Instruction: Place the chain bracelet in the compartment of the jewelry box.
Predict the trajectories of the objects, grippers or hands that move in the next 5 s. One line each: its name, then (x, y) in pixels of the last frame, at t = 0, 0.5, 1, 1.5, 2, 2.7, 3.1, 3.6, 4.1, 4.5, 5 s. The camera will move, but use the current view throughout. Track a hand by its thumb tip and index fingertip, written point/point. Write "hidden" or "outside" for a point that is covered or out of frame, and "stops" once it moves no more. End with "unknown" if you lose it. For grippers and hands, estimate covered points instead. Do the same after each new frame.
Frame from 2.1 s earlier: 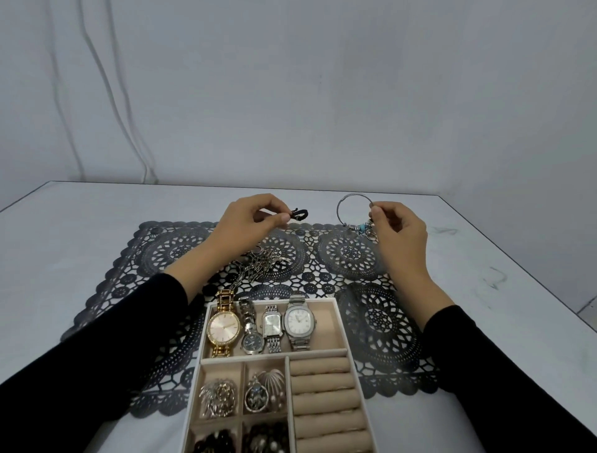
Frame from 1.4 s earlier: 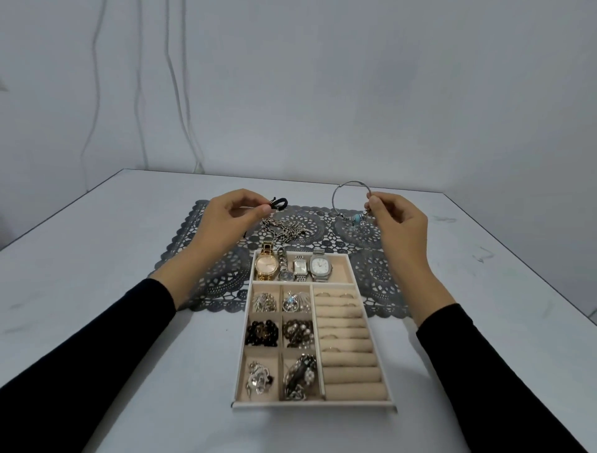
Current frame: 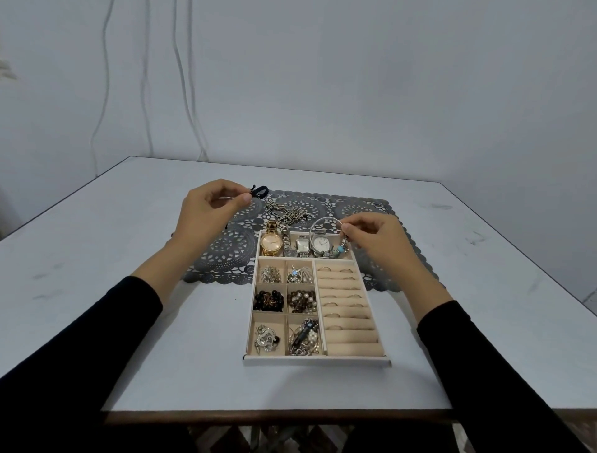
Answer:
black braided bracelet: (257, 192) (264, 193) (270, 198) (273, 202) (305, 220) (325, 250) (321, 251) (311, 252) stops
left hand: (249, 198)/(247, 194) (255, 196)/(253, 193) (261, 201)/(260, 196) (263, 205)/(263, 199) (294, 221)/(296, 216) (319, 250)/(320, 246) (308, 251)/(315, 245) (300, 225)/(304, 222) (279, 197)/(284, 195) (294, 197)/(296, 198) (294, 205)/(296, 203)
right hand: (345, 227)/(340, 223) (342, 230)/(338, 221) (342, 229)/(335, 225) (347, 223)/(342, 216) (371, 254)/(375, 235) (372, 253)/(376, 250) (372, 252)/(375, 244) (374, 243)/(377, 235) (376, 216)/(377, 216) (374, 206)/(375, 216) (362, 201)/(359, 197)

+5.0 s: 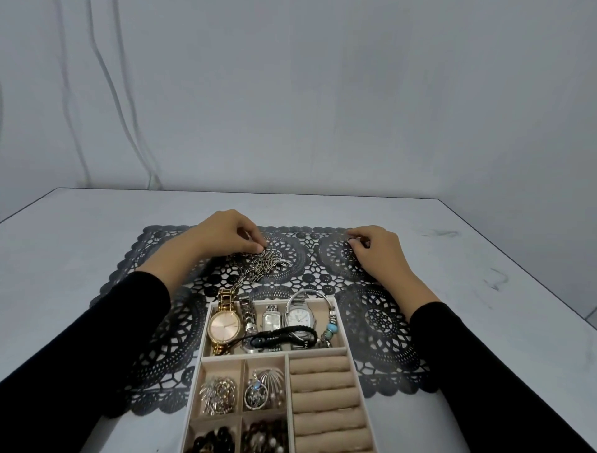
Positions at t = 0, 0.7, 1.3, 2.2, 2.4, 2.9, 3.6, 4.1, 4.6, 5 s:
thin metal ring: hidden (352, 240) (352, 240) (353, 237) (351, 239) (359, 273) (360, 363) outside outside outside
thin metal ring: hidden (269, 246) (270, 246) (253, 229) (240, 235) (230, 276) (265, 350) (287, 382) (293, 394) (293, 393)
left hand: (264, 248)/(267, 244) (270, 245)/(268, 242) (268, 244)/(268, 241) (250, 228)/(248, 225) (236, 233)/(234, 230) (219, 280)/(219, 271) (254, 351)/(255, 340) (277, 387)/(278, 371) (283, 397)/(281, 379) (282, 397)/(282, 375)
right hand: (352, 237)/(348, 230) (352, 239)/(351, 237) (352, 240)/(351, 239) (357, 238)/(356, 235) (356, 244)/(357, 237) (363, 279)/(367, 266) (372, 373)/(369, 356) outside outside outside

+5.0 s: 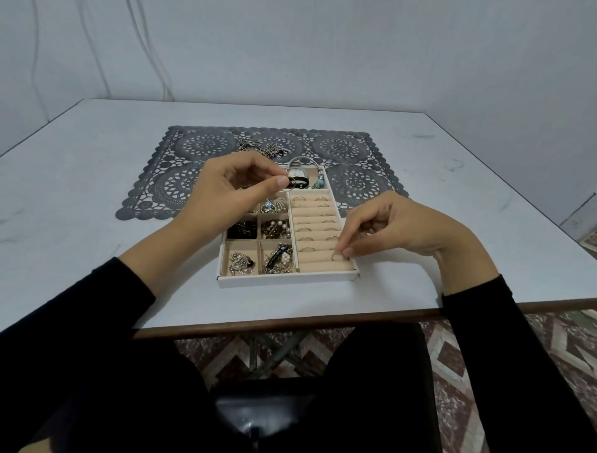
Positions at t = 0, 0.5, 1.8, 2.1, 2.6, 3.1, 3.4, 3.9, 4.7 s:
thin metal ring: (291, 182) (292, 187) (299, 193) (310, 213) (316, 252) (314, 260) stops
left hand: (285, 181)/(284, 174) (286, 184)/(286, 177) (295, 191)/(294, 185) (307, 212)/(306, 205) (315, 247)/(318, 239) (316, 254)/(319, 248) (310, 249)/(319, 249) (311, 255)/(317, 250) (252, 146)/(260, 142)
right hand: (347, 256)/(336, 247) (346, 257)/(336, 252) (365, 168)/(357, 164) (355, 190)/(361, 178) (354, 193)/(357, 187) (354, 193)/(357, 187) (355, 192)/(357, 186) (355, 192)/(357, 184) (360, 164)/(360, 159)

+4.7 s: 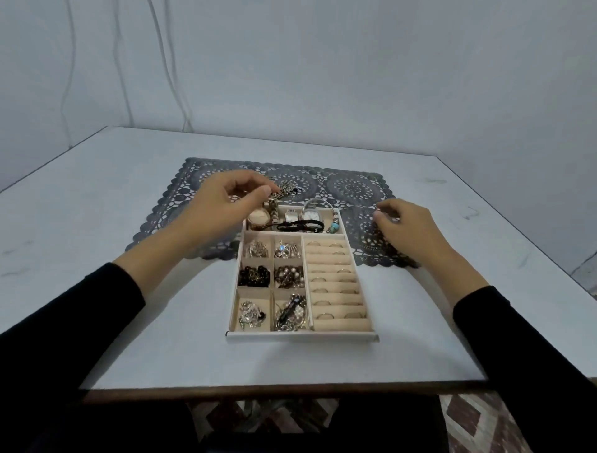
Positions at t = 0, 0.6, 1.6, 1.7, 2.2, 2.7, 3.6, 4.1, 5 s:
thin chain with black charm: hidden hidden (317, 183) (321, 182) (317, 185) (320, 178) (315, 169) (310, 177) (289, 240)
left hand: (271, 191)/(279, 187) (258, 181)/(265, 175) (249, 173)/(259, 171) (246, 172)/(256, 169) (260, 177)/(268, 175) (258, 174)/(263, 171) (229, 204)/(227, 189) (222, 220)/(219, 204) (221, 220)/(220, 205)
right hand: (376, 211)/(375, 204) (317, 186)/(315, 178) (324, 175)/(322, 175) (328, 174)/(326, 174) (324, 179)/(321, 178) (323, 171)/(322, 169) (319, 164)/(317, 158) (317, 176)/(313, 168) (290, 235)/(285, 227)

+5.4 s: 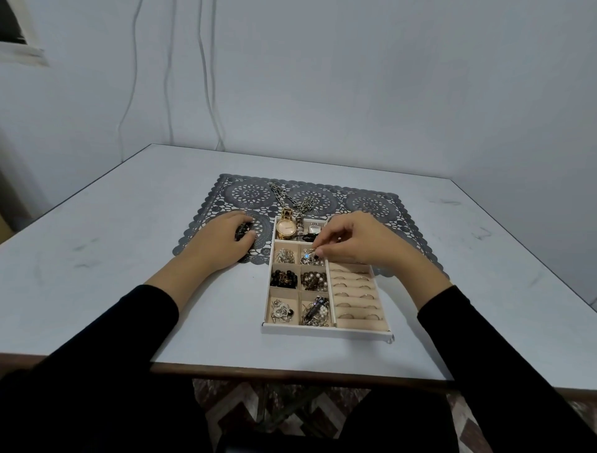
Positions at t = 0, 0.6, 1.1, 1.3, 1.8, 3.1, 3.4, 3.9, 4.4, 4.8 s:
silver link chain bracelet: (296, 203) (296, 203) (296, 203) (296, 203) (296, 203) (308, 200) (306, 200) (305, 202) (305, 202) (307, 193)
left hand: (253, 229)/(251, 216) (257, 224)/(254, 211) (269, 202)/(267, 188) (279, 200)/(279, 183) (284, 199)/(288, 185) (289, 200)/(293, 198) (291, 199)/(293, 196) (292, 199)/(294, 198) (291, 195)/(293, 193) (295, 175)/(295, 175)
right hand: (315, 251)/(313, 248) (338, 216)/(330, 213) (354, 204)/(353, 194) (342, 205)/(342, 195) (333, 202)/(326, 188) (322, 193)/(317, 188) (314, 193)/(311, 190) (312, 195)/(308, 193) (314, 194)/(313, 194) (307, 176)/(303, 170)

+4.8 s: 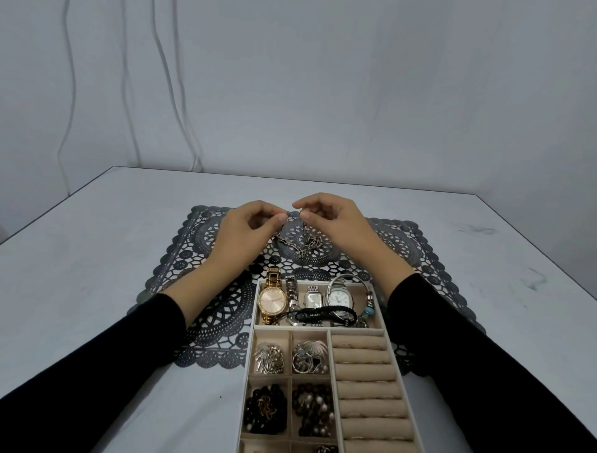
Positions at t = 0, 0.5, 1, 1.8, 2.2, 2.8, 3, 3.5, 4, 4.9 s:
silver link chain bracelet: (301, 241) (296, 240) (296, 235) (320, 208) (357, 199) (333, 206) (334, 206) (325, 200) (325, 197) (354, 300)
left hand: (285, 215)/(285, 215) (286, 205)/(285, 202) (289, 208)/(290, 201) (307, 242)/(307, 228) (305, 240)/(306, 229) (331, 235)/(334, 229) (326, 236)/(332, 232) (304, 227)/(306, 232) (280, 225)/(280, 221) (276, 257)/(278, 250)
right hand: (301, 216)/(295, 207) (290, 209)/(286, 197) (297, 196)/(295, 190) (341, 161)/(341, 153) (373, 143)/(376, 133) (349, 155)/(349, 147) (355, 154)/(355, 146) (362, 145)/(362, 136) (395, 144)/(398, 133) (431, 226)/(433, 214)

